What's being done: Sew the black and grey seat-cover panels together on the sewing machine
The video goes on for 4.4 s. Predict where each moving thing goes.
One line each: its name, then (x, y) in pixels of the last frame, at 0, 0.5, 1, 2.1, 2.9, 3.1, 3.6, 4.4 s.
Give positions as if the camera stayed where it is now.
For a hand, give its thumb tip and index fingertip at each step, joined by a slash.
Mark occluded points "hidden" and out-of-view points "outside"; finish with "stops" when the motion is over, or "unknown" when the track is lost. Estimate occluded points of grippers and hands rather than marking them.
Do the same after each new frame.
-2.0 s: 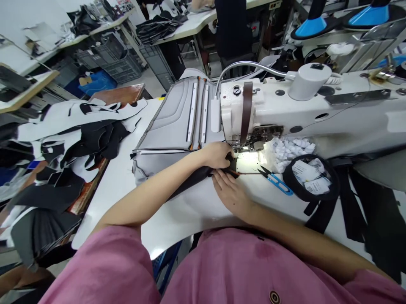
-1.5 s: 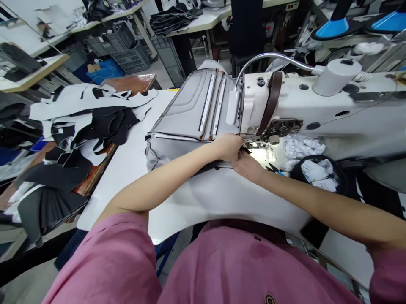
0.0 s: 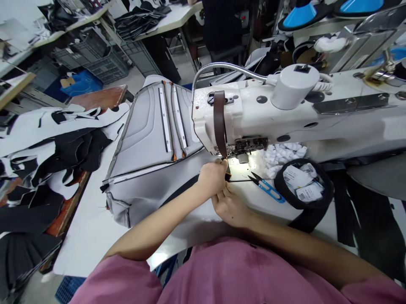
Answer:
grey seat-cover panel: (155, 148) (157, 139) (153, 148) (154, 151) (153, 150) (152, 149) (155, 147) (156, 152)
black fabric strip: (185, 187) (179, 181) hidden (182, 197) (193, 206) (193, 203) (189, 205) (183, 207)
left hand: (219, 176)/(222, 167) (219, 174)/(222, 169) (219, 183)/(223, 177) (213, 176)/(221, 174) (222, 182)/(227, 170) (222, 177)/(226, 170) (216, 172)/(224, 168) (223, 172)/(221, 170)
right hand: (217, 197)/(215, 193) (208, 192)/(203, 188) (204, 196)/(194, 194) (208, 190)/(211, 178) (209, 197)/(204, 197) (209, 193)/(204, 193) (212, 195)/(208, 199) (215, 185)/(213, 179)

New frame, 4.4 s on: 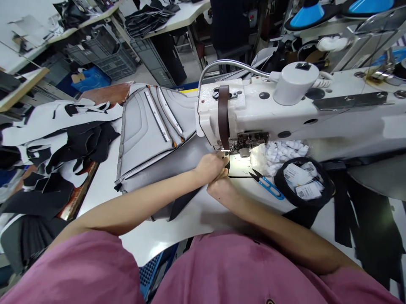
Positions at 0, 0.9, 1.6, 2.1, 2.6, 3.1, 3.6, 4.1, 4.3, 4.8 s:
grey seat-cover panel: (162, 145) (160, 151) (163, 148) (162, 142) (162, 138) (163, 138) (166, 139) (148, 154) (153, 151) (161, 157)
black fabric strip: (185, 199) (192, 193) (195, 194) (197, 191) (197, 186) (197, 186) (199, 188) (211, 185) (186, 191) (202, 197)
left hand: (225, 167)/(223, 166) (219, 164)/(226, 158) (221, 161)/(228, 161) (224, 157)/(225, 161) (220, 151)/(223, 154) (220, 152)/(224, 155) (221, 150)/(224, 153) (211, 173)/(216, 170) (215, 158)/(218, 153) (223, 153)/(221, 150)
right hand: (217, 181)/(214, 175) (221, 179)/(219, 168) (214, 183)/(220, 169) (214, 180)/(220, 168) (214, 180)/(220, 163) (214, 180)/(220, 163) (214, 180)/(220, 164) (214, 185)/(211, 175) (210, 178)/(211, 174) (230, 172)/(227, 174)

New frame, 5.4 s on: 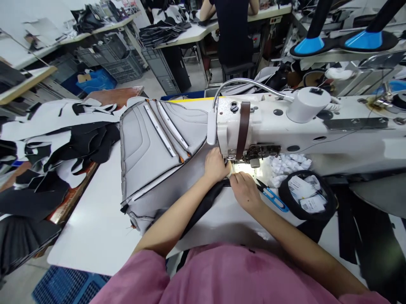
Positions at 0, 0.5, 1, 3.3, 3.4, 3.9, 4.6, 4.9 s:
grey seat-cover panel: (168, 160) (169, 166) (168, 160) (161, 162) (159, 161) (160, 161) stops
black fabric strip: (207, 201) (196, 204) (225, 180) (195, 199) stops
white fabric label: hidden hidden hidden hidden hidden (295, 166) (237, 179) (238, 175)
left hand: (228, 158)/(226, 155) (226, 184)/(227, 174) (221, 174)/(224, 173) (227, 181)/(227, 184) (226, 180)/(227, 184) (226, 180)/(228, 183) (228, 181)/(230, 181) (233, 184)/(236, 181)
right hand: (236, 179)/(232, 183) (238, 178)/(231, 179) (234, 173)/(228, 174) (302, 167)/(303, 168) (295, 165)/(297, 164) (295, 163)/(294, 161) (244, 179)/(239, 173) (242, 169)/(244, 168)

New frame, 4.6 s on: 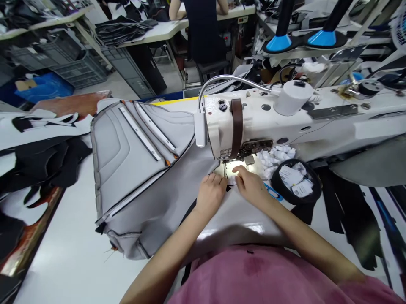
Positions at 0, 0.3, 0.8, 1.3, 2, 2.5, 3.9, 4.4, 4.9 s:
black fabric strip: (190, 210) (190, 210) (192, 209) (191, 209) (190, 210) (190, 210) (192, 208) (194, 207) (206, 207)
white fabric label: hidden hidden hidden hidden (274, 159) (231, 170) (268, 160) (270, 179) (254, 197)
left hand: (223, 182)/(225, 182) (228, 184)/(231, 180) (227, 182)/(229, 179) (222, 182)/(226, 179) (222, 182)/(227, 179) (224, 182)/(229, 175) (217, 181)/(228, 173) (227, 185)/(233, 174) (257, 191)/(251, 186)
right hand: (239, 177)/(233, 173) (235, 168)/(236, 166) (234, 189)/(231, 172) (276, 184)/(274, 181) (277, 161)/(273, 160) (237, 174)/(232, 171) (270, 158)/(275, 158) (276, 177)/(271, 177) (262, 200)/(259, 205)

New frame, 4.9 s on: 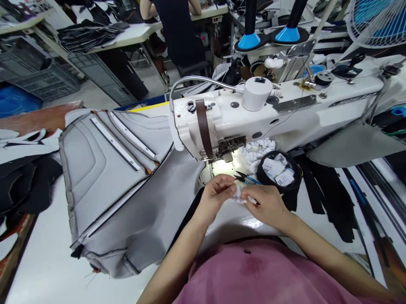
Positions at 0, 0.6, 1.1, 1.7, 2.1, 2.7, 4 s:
white fabric label: (239, 194) (234, 195) (232, 191) (241, 181) (237, 189) (238, 182) hidden
white fabric label: hidden hidden hidden (257, 165) (251, 174) (243, 181) hidden
left hand: (240, 188)/(236, 183) (233, 175)/(235, 189) (237, 178)/(231, 175) (240, 185)/(244, 182) (245, 174)/(246, 174) (245, 183)/(244, 179) (266, 163)/(266, 173)
right hand: (247, 196)/(244, 201) (245, 189)/(241, 180) (249, 150)/(244, 144) (256, 167)/(257, 164) (253, 180)/(247, 164) (259, 144)/(259, 143) (266, 147)/(266, 140)

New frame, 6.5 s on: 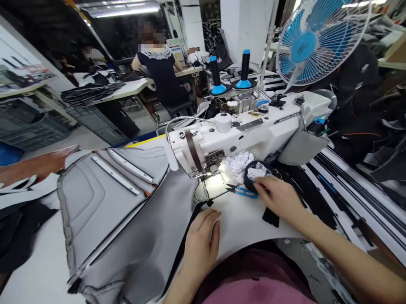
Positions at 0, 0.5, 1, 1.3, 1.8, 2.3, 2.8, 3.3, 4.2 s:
grey seat-cover panel: (127, 215) (127, 215) (136, 213) (134, 219) (134, 217) (133, 217) (133, 217) (130, 219) (133, 218)
black fabric strip: (185, 235) (185, 235) (185, 241) (181, 244) (185, 239) (178, 239) (200, 196) (177, 241) (183, 244)
white fabric label: hidden (237, 165) (217, 186) (210, 188) stops
left hand: (216, 224)/(222, 216) (212, 213)/(218, 204) (216, 199)/(211, 188) (204, 199)/(204, 192) (198, 197)/(206, 190) (205, 200)/(209, 199) (201, 192)/(203, 189) (203, 197)/(205, 192) (203, 202)/(206, 195)
right hand: (261, 186)/(257, 184) (239, 162)/(236, 164) (219, 187)/(217, 185) (213, 189)/(209, 184) (214, 189)/(209, 186) (210, 189)/(207, 185) (210, 190)/(206, 186) (209, 189)/(205, 185) (210, 188)/(215, 193)

